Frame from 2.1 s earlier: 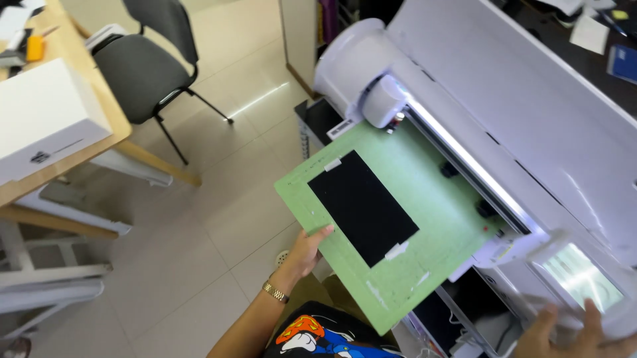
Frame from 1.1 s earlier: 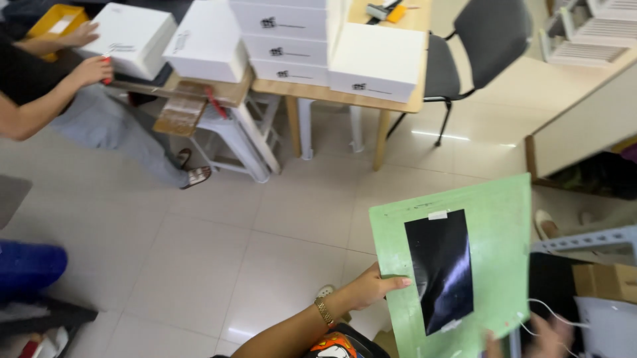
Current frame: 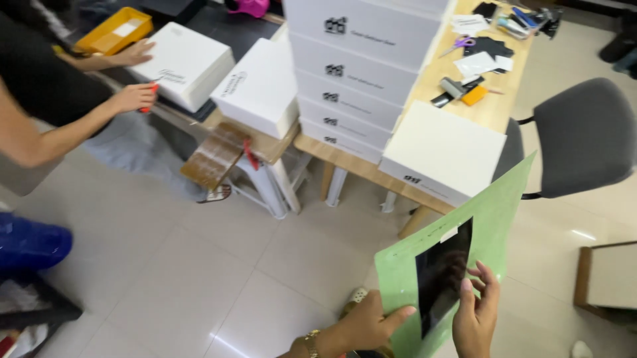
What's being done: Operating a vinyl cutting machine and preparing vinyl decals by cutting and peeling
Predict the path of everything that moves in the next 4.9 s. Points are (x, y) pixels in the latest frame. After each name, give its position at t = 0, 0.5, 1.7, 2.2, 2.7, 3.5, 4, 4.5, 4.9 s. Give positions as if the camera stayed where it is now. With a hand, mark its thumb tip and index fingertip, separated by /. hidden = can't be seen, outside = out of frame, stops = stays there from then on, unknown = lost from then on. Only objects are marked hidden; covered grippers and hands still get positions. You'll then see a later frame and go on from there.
green cutting mat: (453, 259) (468, 188) (446, 141) (456, 148) (445, 132) (460, 146) (454, 116) (489, 99) (495, 95)
glossy black vinyl sheet: (442, 273) (452, 205) hidden (477, 167) (425, 142) (433, 156) (448, 146) (463, 170) (467, 169)
piece of white masking tape: hidden hidden hidden hidden (461, 128) (469, 148) (479, 170) (491, 197) (487, 200)
left hand: (412, 311)/(392, 318) (423, 228)/(402, 236) (361, 159)/(390, 133) (382, 148)/(400, 132) (391, 124)/(400, 117) (402, 123)/(411, 119) (398, 121)/(390, 135) (422, 103)/(428, 99) (426, 100)/(431, 92)
right hand: (468, 284)/(477, 266) (476, 205)/(479, 193) (436, 165)/(448, 152) (478, 170)/(480, 159) (460, 134)/(474, 147) (471, 152)/(481, 164) (478, 159)/(468, 144) (470, 171)/(467, 154) (479, 161)/(474, 157)

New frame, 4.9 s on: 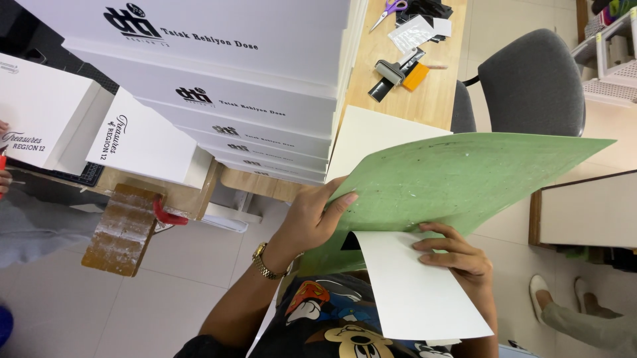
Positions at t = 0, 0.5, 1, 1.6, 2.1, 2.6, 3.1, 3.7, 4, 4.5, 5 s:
green cutting mat: (438, 189) (443, 185) (446, 185) (445, 187) (448, 184) (438, 161) (442, 158) (417, 157) (411, 160) (431, 191) (398, 168)
glossy black vinyl sheet: (416, 283) (419, 289) (422, 292) (419, 290) (436, 280) (424, 188) (421, 180) (432, 199) (514, 234) (563, 251) (528, 178)
piece of white masking tape: hidden hidden hidden hidden hidden (450, 131) (434, 116) (439, 132) (492, 160) (533, 185) hidden
piece of white masking tape: (443, 342) (443, 353) (448, 357) (439, 347) (478, 329) hidden hidden (431, 269) (522, 302) (573, 307) hidden
left hand: (351, 199)/(357, 182) (353, 194)/(357, 177) (354, 197)/(359, 179) (357, 199)/(367, 180) (355, 198)/(362, 191) (355, 177)/(358, 158) (360, 177)/(363, 166) (359, 175)/(361, 164) (357, 169)/(360, 158) (381, 184)/(390, 187) (374, 211)/(362, 219)
right hand: (429, 271)/(422, 263) (435, 274)/(427, 270) (441, 274)/(430, 279) (442, 277)/(425, 281) (450, 298)/(440, 248) (420, 245)/(418, 250) (421, 244)/(432, 232) (445, 262)/(452, 251) (534, 295)/(557, 252) (590, 300)/(618, 275) (577, 198)/(582, 188)

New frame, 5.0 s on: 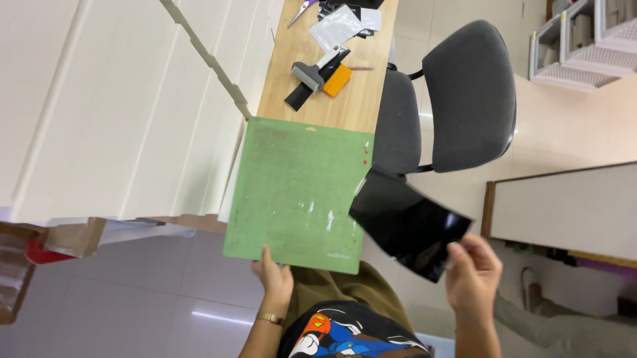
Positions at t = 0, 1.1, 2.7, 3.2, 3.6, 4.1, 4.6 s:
green cutting mat: (301, 194) (320, 173) stops
glossy black vinyl sheet: (408, 223) (337, 204) hidden (372, 112) (377, 90) (363, 86) (339, 103)
purple-handled scissors: (302, 10) (302, 10) (282, 22) (328, 50) (362, 71) (375, 76) (371, 70)
piece of white masking tape: hidden (301, 195) hidden (348, 83) (365, 62) (355, 54) (325, 44)
piece of white masking tape: hidden hidden hidden (412, 132) (409, 117) (401, 120) (398, 167)
left hand: (264, 249)/(258, 254) (333, 204)/(314, 213) unknown
right hand: (452, 249)/(458, 239) (491, 118)/(516, 115) (294, 9)/(286, 5) unknown

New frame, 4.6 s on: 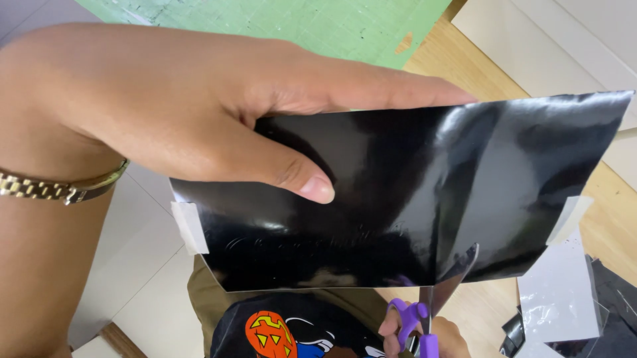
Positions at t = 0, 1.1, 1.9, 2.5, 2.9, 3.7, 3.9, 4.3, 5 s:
glossy black vinyl sheet: (398, 194) (379, 166) (398, 208) (460, 246) (464, 288) (420, 292) (409, 294) (349, 208) (377, 187)
small black vinyl offcut: hidden hidden hidden hidden hidden hidden hidden (430, 297) (449, 304)
purple-handled scissors: (425, 313) (429, 302) (436, 293) (484, 312) (494, 325) (467, 308) (458, 301) (507, 352) (593, 343)
piece of white masking tape: (568, 220) (546, 205) (531, 242) (537, 274) (520, 328) (470, 307) (462, 308) (452, 310) (462, 308)
piece of white masking tape: (189, 228) (201, 185) (257, 211) (366, 231) (377, 260) (350, 278) (337, 278) (301, 217) (319, 190)
left hand: (276, 116)/(311, 83) (291, 184)/(385, 122) (356, 202)/(462, 140) (441, 225)/(445, 205) (449, 266)/(434, 250) (413, 276)/(429, 268) (403, 279)/(403, 278) (338, 197)/(349, 165) (472, 302)/(474, 305)
right hand: (384, 355)/(380, 333) (395, 343)/(398, 345) (401, 337)/(390, 321) (452, 353)/(421, 337) outside outside (437, 352)/(410, 355) outside outside

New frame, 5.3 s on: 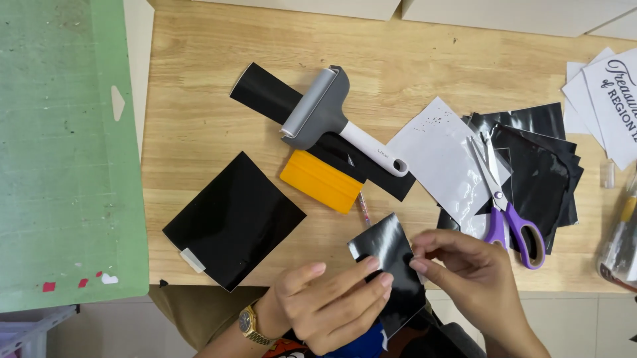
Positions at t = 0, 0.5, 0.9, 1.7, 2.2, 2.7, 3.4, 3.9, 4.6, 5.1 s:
glossy black vinyl sheet: (235, 221) (235, 221) (235, 221) (235, 221) (231, 218) (235, 206) (243, 226) (244, 215) (256, 232) outside
small black vinyl offcut: (391, 273) (385, 287) (365, 266) (367, 275) (292, 68) (198, 47) stops
gray and white brayer roller: (330, 117) (330, 117) (330, 117) (330, 117) (330, 117) (340, 132) (451, 52) (455, 70) stops
long black vinyl strip: (323, 137) (323, 137) (323, 137) (323, 137) (323, 137) (323, 137) (315, 93) (305, 57) stops
piece of white masking tape: (419, 266) (416, 282) (472, 302) (466, 296) stops
piece of white masking tape: (192, 261) (192, 261) (192, 261) (192, 261) (179, 261) hidden hidden hidden (192, 276) (288, 277)
left hand: (381, 288)/(389, 291) (384, 267)/(391, 268) (360, 240)/(368, 250) (368, 247)/(373, 255) (268, 265)/(286, 261) (249, 247)/(257, 221) (299, 133)/(292, 86) (240, 205)/(219, 164) (221, 307)/(203, 304) outside
right hand: (414, 264)/(414, 250) (416, 278)/(416, 271) (482, 295)/(479, 289) (479, 289)/(497, 304) (316, 124)/(314, 113) (316, 129)/(350, 96) (457, 79)/(469, 59) (423, 151)/(424, 121) (283, 302)/(273, 292) outside

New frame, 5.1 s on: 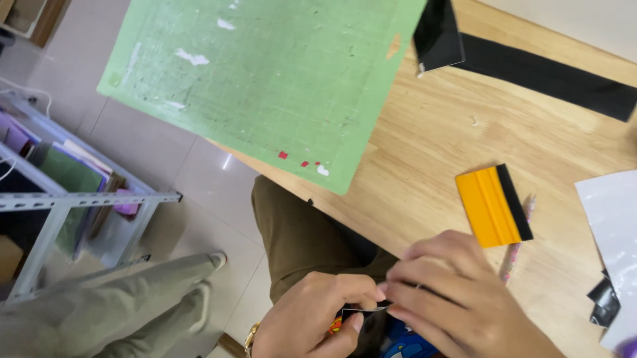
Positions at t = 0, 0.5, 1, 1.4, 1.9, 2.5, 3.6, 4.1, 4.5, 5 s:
glossy black vinyl sheet: (363, 310) (337, 302) (352, 258) (366, 263) (397, 244) (400, 226) (387, 219) (384, 217) (389, 220) (413, 240)
purple-handled scissors: outside outside outside outside outside outside (440, 310) (436, 305) (439, 304) (452, 308)
piece of white masking tape: (418, 256) (532, 314) outside outside outside hidden hidden hidden hidden hidden
left hand: (353, 314)/(376, 291) (352, 276)/(352, 260) (341, 219)/(339, 202) (363, 219)/(357, 203) (400, 252)/(374, 200) (394, 247)/(379, 204) (384, 257)/(335, 197) (383, 256)/(333, 198) (387, 258)/(338, 199) (408, 270)/(376, 207)
right hand: (394, 310)/(385, 284) (471, 307)/(436, 298) outside outside outside outside (431, 320)/(439, 357) (430, 330)/outside outside (443, 357)/(454, 357)

